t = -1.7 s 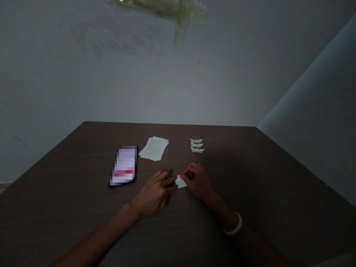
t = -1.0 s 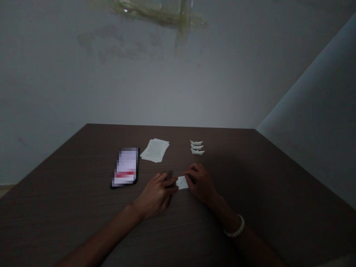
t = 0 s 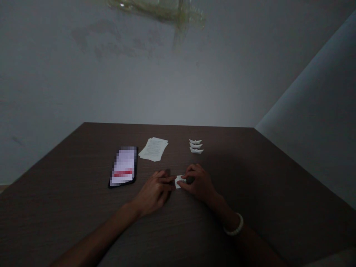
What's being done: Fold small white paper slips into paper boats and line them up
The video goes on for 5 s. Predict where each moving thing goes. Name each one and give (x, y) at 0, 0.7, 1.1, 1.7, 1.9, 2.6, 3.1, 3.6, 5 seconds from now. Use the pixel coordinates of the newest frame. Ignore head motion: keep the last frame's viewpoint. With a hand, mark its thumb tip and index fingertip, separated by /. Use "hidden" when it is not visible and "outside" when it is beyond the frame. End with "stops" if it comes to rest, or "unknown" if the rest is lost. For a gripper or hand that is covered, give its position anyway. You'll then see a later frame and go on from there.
small folded white paper slip: (180, 182) (180, 182) (180, 182) (181, 181) (181, 182) (180, 181) (178, 186) (175, 187) (173, 180)
left hand: (169, 190)/(177, 193) (168, 193)/(181, 186) (170, 194)/(180, 187) (170, 193)/(180, 186) (171, 193)/(182, 183) (171, 193)/(180, 191) (174, 189)/(172, 190) (173, 188)/(177, 183) (168, 184)/(170, 187)
right hand: (180, 182)/(183, 180) (183, 178)/(184, 180) (183, 177)/(182, 178) (185, 174)/(184, 175) (183, 176)/(182, 176) (185, 174)/(184, 175) (180, 183)/(181, 180) stops

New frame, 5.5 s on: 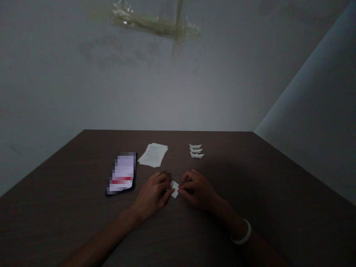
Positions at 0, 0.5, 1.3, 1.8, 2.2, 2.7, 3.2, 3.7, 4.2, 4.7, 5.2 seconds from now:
left hand: (174, 189)/(172, 191) (173, 189)/(178, 180) (170, 187)/(173, 190) (177, 199)/(179, 192) (177, 197)/(177, 199) (178, 197)/(176, 201) (178, 197)/(179, 202) (175, 192)/(178, 196) (173, 197)/(175, 200) (169, 196)/(169, 201) (170, 194)/(172, 196)
right hand: (180, 192)/(180, 192) (179, 191)/(178, 184) (181, 187)/(180, 188) (181, 187)/(180, 191) (183, 190)/(179, 191) (180, 187)/(181, 189) stops

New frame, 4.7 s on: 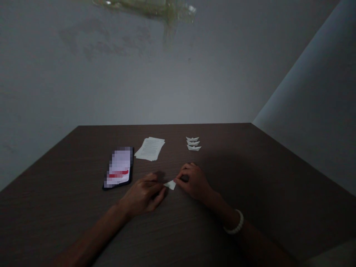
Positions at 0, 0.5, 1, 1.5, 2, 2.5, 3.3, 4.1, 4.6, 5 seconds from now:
left hand: (164, 189)/(164, 194) (165, 187)/(167, 189) (167, 189)/(172, 187) (170, 190)/(173, 190) (170, 190)/(172, 194) (169, 193)/(170, 198) (167, 191)/(165, 199) (164, 189)/(174, 179) (164, 192)/(170, 189) (165, 191)/(170, 189)

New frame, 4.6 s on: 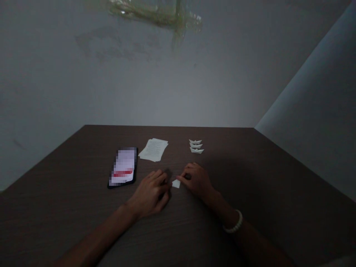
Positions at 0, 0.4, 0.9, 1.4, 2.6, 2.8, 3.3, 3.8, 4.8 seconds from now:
left hand: (168, 192)/(173, 189) (168, 192)/(173, 190) (169, 191)/(173, 190) (169, 191)/(172, 190) (168, 191)/(170, 192) (168, 190)/(169, 193) (168, 187)/(163, 193) (168, 183)/(167, 183) (168, 184)/(171, 186)
right hand: (177, 177)/(181, 179) (176, 178)/(179, 179) (180, 177)/(181, 179) (182, 176)/(182, 179) (183, 175)/(184, 179) (184, 174)/(183, 176) (179, 181)/(179, 179) (178, 181)/(179, 181) (175, 183)/(175, 185)

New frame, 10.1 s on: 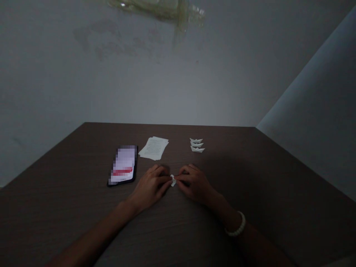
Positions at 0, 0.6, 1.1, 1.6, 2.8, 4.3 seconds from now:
left hand: (171, 182)/(174, 183) (171, 183)/(173, 180) (172, 186)/(174, 182) (170, 188)/(175, 187) (169, 186)/(170, 183) (167, 181)/(166, 185)

